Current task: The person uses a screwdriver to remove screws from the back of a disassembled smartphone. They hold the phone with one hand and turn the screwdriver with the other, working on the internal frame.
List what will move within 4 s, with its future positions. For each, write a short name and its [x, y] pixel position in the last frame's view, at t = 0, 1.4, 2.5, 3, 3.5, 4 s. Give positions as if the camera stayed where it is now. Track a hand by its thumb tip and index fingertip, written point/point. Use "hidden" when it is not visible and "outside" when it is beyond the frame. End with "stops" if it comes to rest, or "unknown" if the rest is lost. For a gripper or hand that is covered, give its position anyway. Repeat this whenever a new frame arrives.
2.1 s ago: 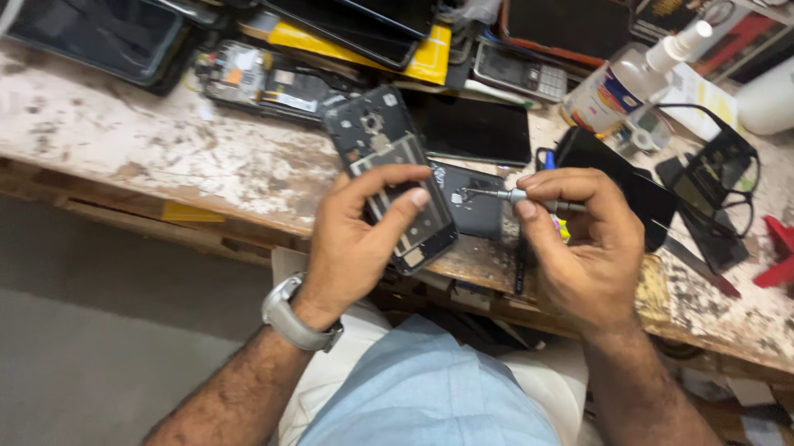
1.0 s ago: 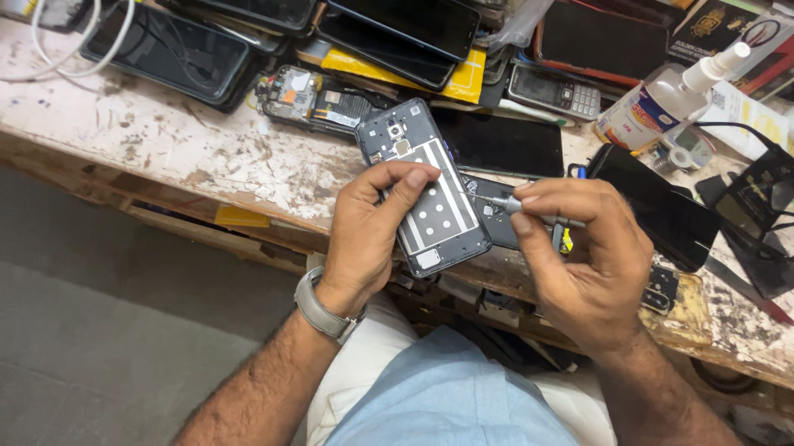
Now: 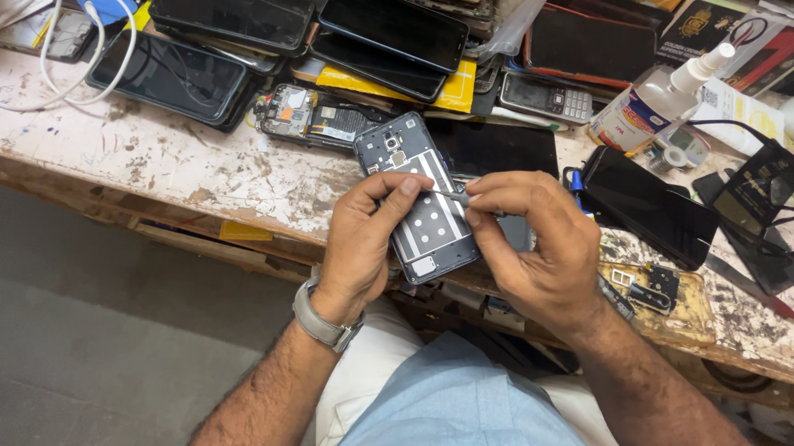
smartphone with exposed inner frame: [417, 198] [400, 159] [361, 178] [353, 184] [343, 182] [348, 181]
silver precision screwdriver: [478, 202] [473, 207] [408, 214] [391, 215] stops
left hand: [410, 184]/[425, 185] [415, 168]/[420, 167] [374, 189]/[379, 189] [365, 193]/[370, 193] [354, 192]/[359, 191] [359, 188]/[365, 188]
right hand: [474, 216]/[482, 209] [479, 219]/[477, 210] [410, 224]/[412, 206] [394, 227]/[384, 208] [382, 226]/[377, 206] [386, 224]/[380, 209]

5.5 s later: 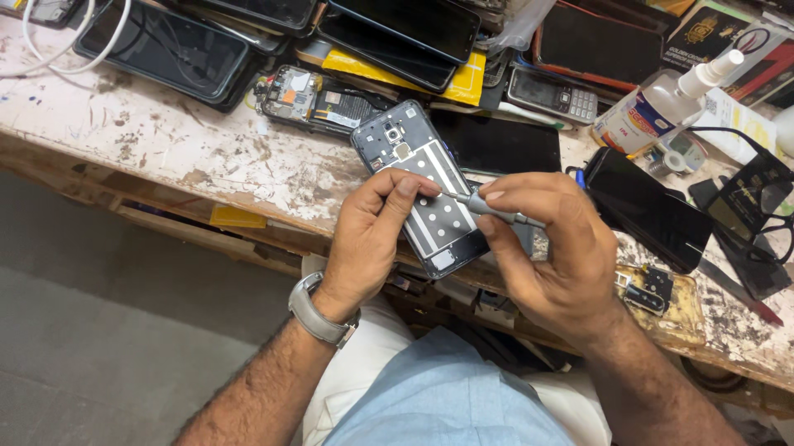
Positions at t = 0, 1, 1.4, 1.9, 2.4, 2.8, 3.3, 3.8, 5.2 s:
smartphone with exposed inner frame: [421, 188] [417, 188] [408, 189] [408, 210] [389, 213] [380, 217] [384, 232] [397, 241] [396, 241]
silver precision screwdriver: [489, 207] [477, 203] [464, 202] [531, 270] [479, 265] [460, 271] [470, 285] [479, 305] [557, 287]
left hand: [412, 184]/[434, 195] [406, 181]/[429, 194] [398, 180]/[420, 194] [424, 233]/[423, 192] [403, 237]/[405, 199] [394, 243]/[396, 203] [399, 257]/[401, 216] [409, 266]/[412, 222] [407, 263]/[388, 210]
right hand: [484, 217]/[503, 202] [469, 211]/[483, 194] [458, 210]/[471, 193] [526, 279]/[546, 267] [480, 275]/[485, 262] [456, 284]/[460, 265] [461, 290]/[464, 271] [469, 314]/[469, 294] [551, 289]/[566, 274]

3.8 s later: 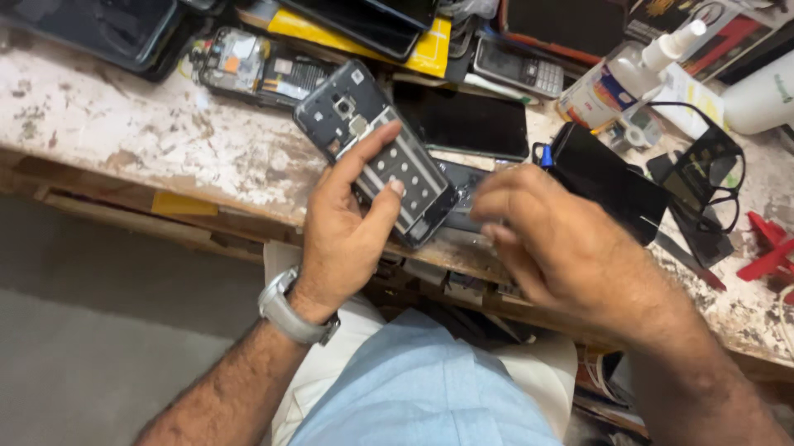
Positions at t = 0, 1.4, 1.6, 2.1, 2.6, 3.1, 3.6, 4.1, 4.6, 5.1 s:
smartphone with exposed inner frame: [376, 151] [376, 145] [384, 142] [391, 139] [430, 158] [417, 190] [412, 196] [382, 188] [384, 199] [385, 212]
silver precision screwdriver: [489, 217] [574, 200] [573, 202] [571, 195] [589, 196] [533, 226] [522, 234] [551, 246] [521, 262] [508, 271]
left hand: [393, 183]/[395, 124] [391, 174]/[363, 102] [400, 173]/[376, 101] [408, 171]/[387, 104] [459, 181]/[463, 165] [445, 210]/[450, 200] [438, 217]/[442, 207] [413, 219]/[390, 140] [407, 243]/[390, 157] [407, 257]/[393, 174]
right hand: [474, 232]/[476, 201] [566, 203]/[586, 183] [566, 206]/[581, 186] [562, 199]/[577, 181] [577, 211]/[618, 197] [525, 239]/[555, 231] [515, 243]/[545, 238] [545, 261]/[588, 244] [514, 270]/[538, 265] [507, 283]/[523, 279]

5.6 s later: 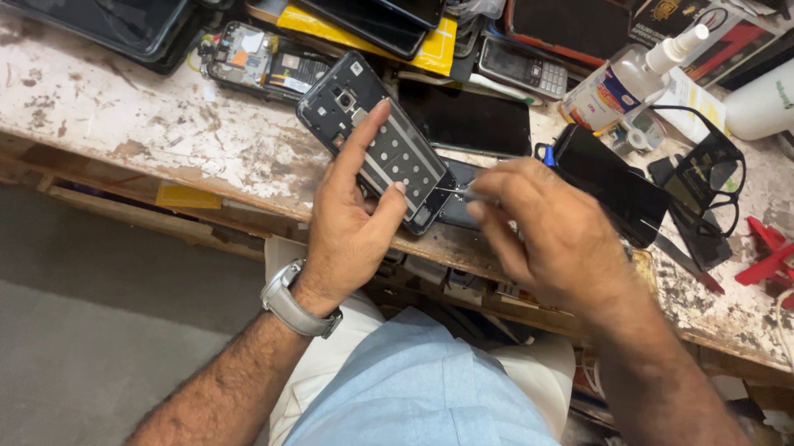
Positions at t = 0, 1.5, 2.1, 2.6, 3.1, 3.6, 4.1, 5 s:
smartphone with exposed inner frame: [376, 142] [413, 167] [408, 165] [389, 149] [382, 139] [384, 137] [399, 132] [425, 161]
silver precision screwdriver: [483, 196] [539, 221] [574, 189] [560, 204] [540, 191] [556, 187] [570, 175] [535, 185]
left hand: [397, 189]/[383, 103] [432, 211]/[415, 122] [423, 209]/[394, 121] [407, 183]/[370, 104] [400, 173]/[365, 95] [401, 173]/[373, 95] [421, 168]/[392, 87] [453, 179]/[454, 167]
right hand: [479, 211]/[486, 193] [519, 227]/[527, 204] [569, 194]/[588, 179] [555, 205]/[573, 190] [532, 195]/[545, 179] [547, 187]/[563, 175] [561, 177]/[582, 165] [526, 192]/[565, 177]

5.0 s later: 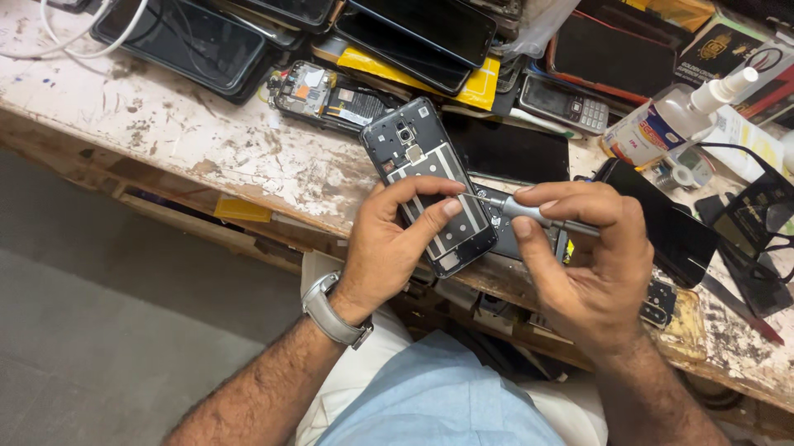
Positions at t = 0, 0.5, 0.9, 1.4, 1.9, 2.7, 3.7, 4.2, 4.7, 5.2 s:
smartphone with exposed inner frame: [429, 186] [419, 198] [416, 193] [395, 184] [392, 190] [395, 204] [409, 217] [412, 218] [403, 208] [409, 206]
silver precision screwdriver: [528, 213] [505, 226] [515, 228] [480, 262] [462, 267] [458, 272] [466, 292] [512, 269] [552, 250] [540, 254]
left hand: [454, 204]/[456, 192] [440, 213]/[443, 207] [434, 212]/[431, 174] [412, 221]/[397, 152] [409, 229]/[395, 162] [411, 240]/[397, 177] [425, 251]/[413, 186] [425, 251]/[410, 188] [411, 235]/[388, 177] [419, 233]/[399, 178]
right hand: [521, 219]/[556, 206] [500, 234]/[527, 223] [509, 236]/[538, 230] [476, 268]/[490, 261] [459, 276]/[460, 266] [454, 285]/[445, 256] [462, 299]/[457, 272] [454, 301]/[451, 284] [550, 251]/[556, 239] [534, 255]/[538, 247]

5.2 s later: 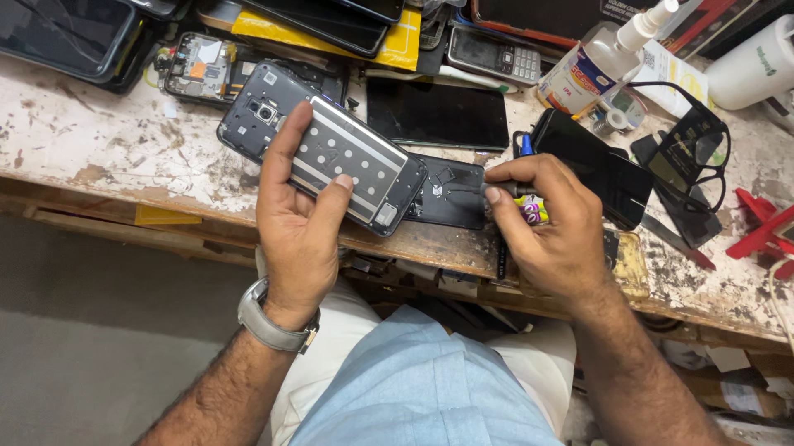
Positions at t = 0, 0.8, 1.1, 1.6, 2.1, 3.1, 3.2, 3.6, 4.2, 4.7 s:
smartphone with exposed inner frame: [323, 147] [344, 143] [347, 154] [333, 165] [339, 171] [349, 209] [346, 210] [341, 213] [340, 222] [337, 223]
silver precision screwdriver: [501, 190] [504, 160] [462, 158] [426, 176] [428, 186] [419, 134] [414, 133] [395, 130] [374, 123] [363, 132]
left hand: [343, 183]/[301, 108] [371, 165]/[374, 132] [379, 172]/[383, 153] [359, 176]/[364, 171] [364, 183]/[370, 176] [365, 214]/[369, 207] [363, 214]/[367, 207] [358, 218]/[361, 211] [352, 227]/[358, 221] [350, 225]/[355, 219]
right hand: [494, 192]/[497, 181] [503, 161]/[507, 144] [468, 165]/[478, 141] [425, 180]/[433, 161] [427, 192]/[432, 175] [415, 139]/[420, 123] [408, 137]/[413, 121] [390, 142]/[387, 125] [372, 140]/[371, 118] [361, 141]/[348, 112]

